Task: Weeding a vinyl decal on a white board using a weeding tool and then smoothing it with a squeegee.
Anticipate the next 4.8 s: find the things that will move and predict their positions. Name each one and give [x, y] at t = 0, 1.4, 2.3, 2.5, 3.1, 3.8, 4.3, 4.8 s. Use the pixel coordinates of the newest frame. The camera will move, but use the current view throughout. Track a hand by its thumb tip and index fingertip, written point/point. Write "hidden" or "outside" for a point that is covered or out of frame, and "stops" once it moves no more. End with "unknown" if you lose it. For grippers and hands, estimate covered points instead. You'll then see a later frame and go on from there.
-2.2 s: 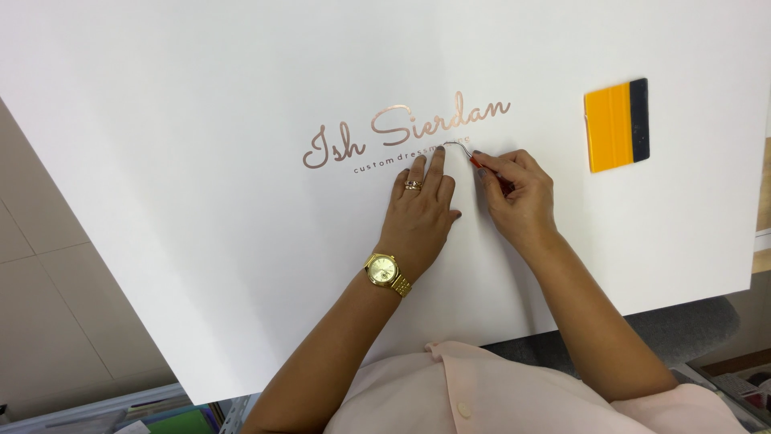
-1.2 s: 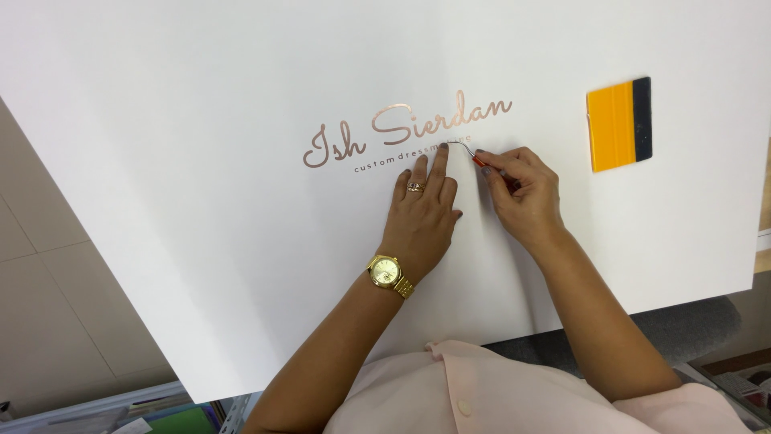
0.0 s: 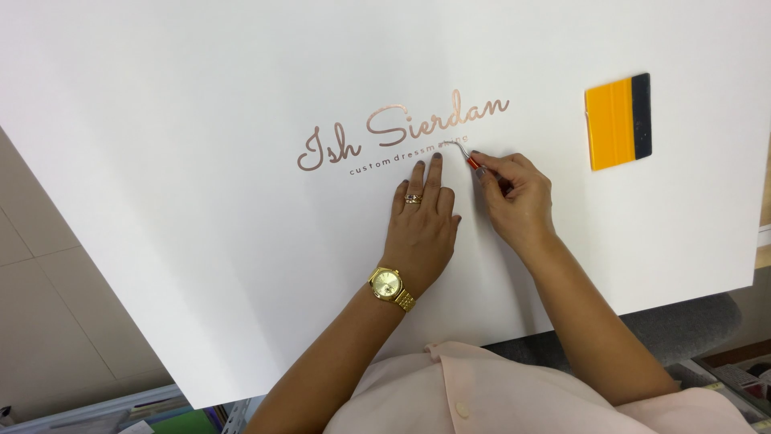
red-handled weeding hook: [475, 164] [474, 164] [464, 168] [437, 169] [434, 171] [433, 171] [431, 172] [439, 168]
left hand: [454, 219]/[442, 205] [452, 219]/[445, 198] [449, 219]/[429, 202] [425, 219]/[400, 212] [425, 221]/[403, 204] [424, 221]/[404, 203] [424, 221]/[405, 203] [423, 226]/[407, 215]
right hand: [488, 172]/[477, 157] [486, 172]/[475, 158] [472, 178]/[461, 157] [444, 176]/[434, 162] [442, 177]/[432, 165] [441, 177]/[431, 166] [440, 178]/[432, 166] [447, 173]/[439, 162]

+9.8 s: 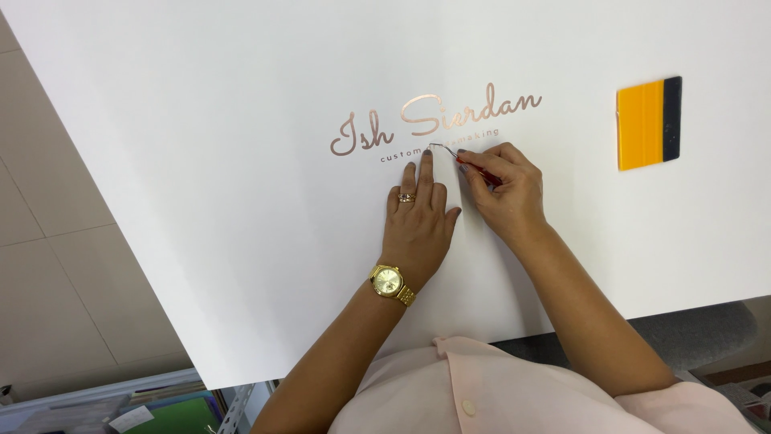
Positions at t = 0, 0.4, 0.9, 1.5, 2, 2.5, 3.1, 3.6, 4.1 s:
red-handled weeding hook: [464, 160] [467, 162] [465, 169] [468, 166] [476, 165] [476, 158] [476, 156] [476, 157] [479, 150]
left hand: [456, 211]/[437, 199] [457, 214]/[436, 204] [459, 229]/[436, 219] [459, 228]/[436, 220] [461, 216]/[437, 205] [466, 217]/[439, 203] [471, 213]/[443, 202] [475, 210]/[445, 201] [475, 216]/[443, 209]
right hand: [468, 164]/[461, 155] [471, 167]/[463, 157] [471, 174]/[463, 166] [475, 172]/[468, 163] [484, 169]/[477, 161] [483, 164]/[475, 154] [486, 163]/[476, 152] [484, 161]/[475, 153] [490, 156]/[479, 145]

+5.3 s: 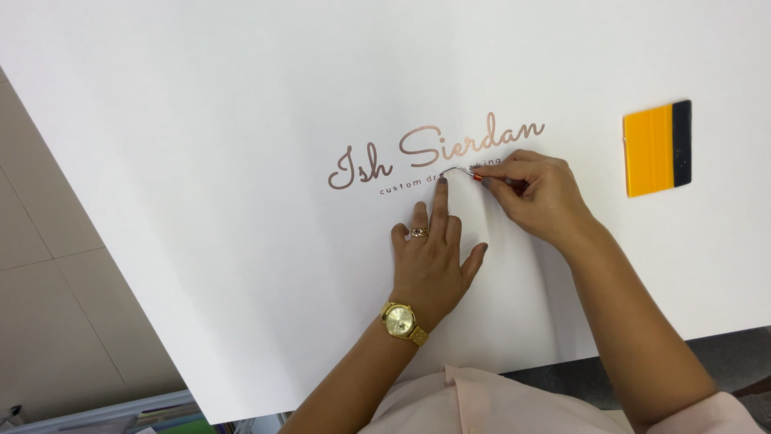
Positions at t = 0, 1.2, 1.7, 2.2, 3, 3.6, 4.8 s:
red-handled weeding hook: [478, 177] [478, 177] [477, 175] [477, 176] [489, 166] [473, 194] [468, 199]
left hand: [481, 246]/[449, 236] [482, 249]/[450, 241] [483, 247]/[450, 238] [482, 245]/[449, 236] [486, 242]/[452, 231] [444, 220]/[433, 219] [458, 236]/[447, 225]
right hand: [492, 185]/[478, 172] [489, 182]/[476, 171] [489, 181]/[476, 170] [491, 181]/[477, 170] [498, 174]/[490, 159] [477, 204]/[471, 187] [471, 205]/[462, 195]

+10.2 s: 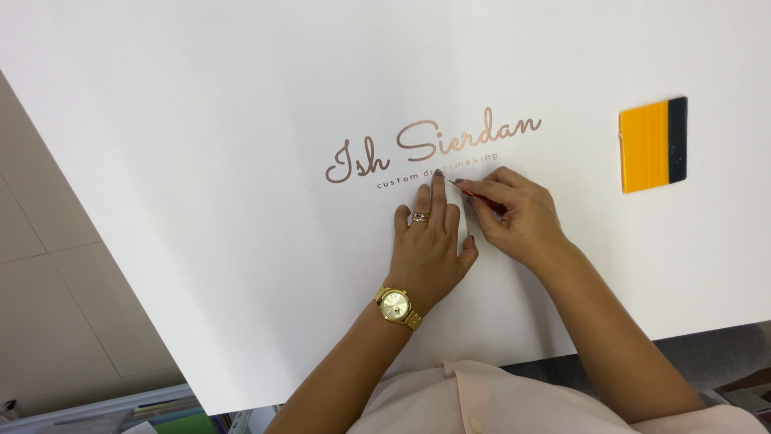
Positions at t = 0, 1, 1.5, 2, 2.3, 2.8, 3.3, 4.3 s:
red-handled weeding hook: [466, 192] [471, 179] [471, 181] [471, 181] [471, 183] [469, 184] [471, 186] [464, 229]
left hand: [467, 241]/[448, 221] [465, 241]/[447, 222] [466, 241]/[448, 224] [466, 242]/[447, 225] [467, 241]/[447, 225] [430, 167]/[408, 163] [428, 166]/[407, 146] [427, 231]/[430, 240]
right hand: [475, 198]/[462, 188] [483, 186]/[466, 175] [483, 186]/[466, 176] [483, 188]/[466, 178] [482, 188]/[467, 179] [483, 189]/[465, 182] [485, 190]/[467, 184] [474, 232]/[455, 227]

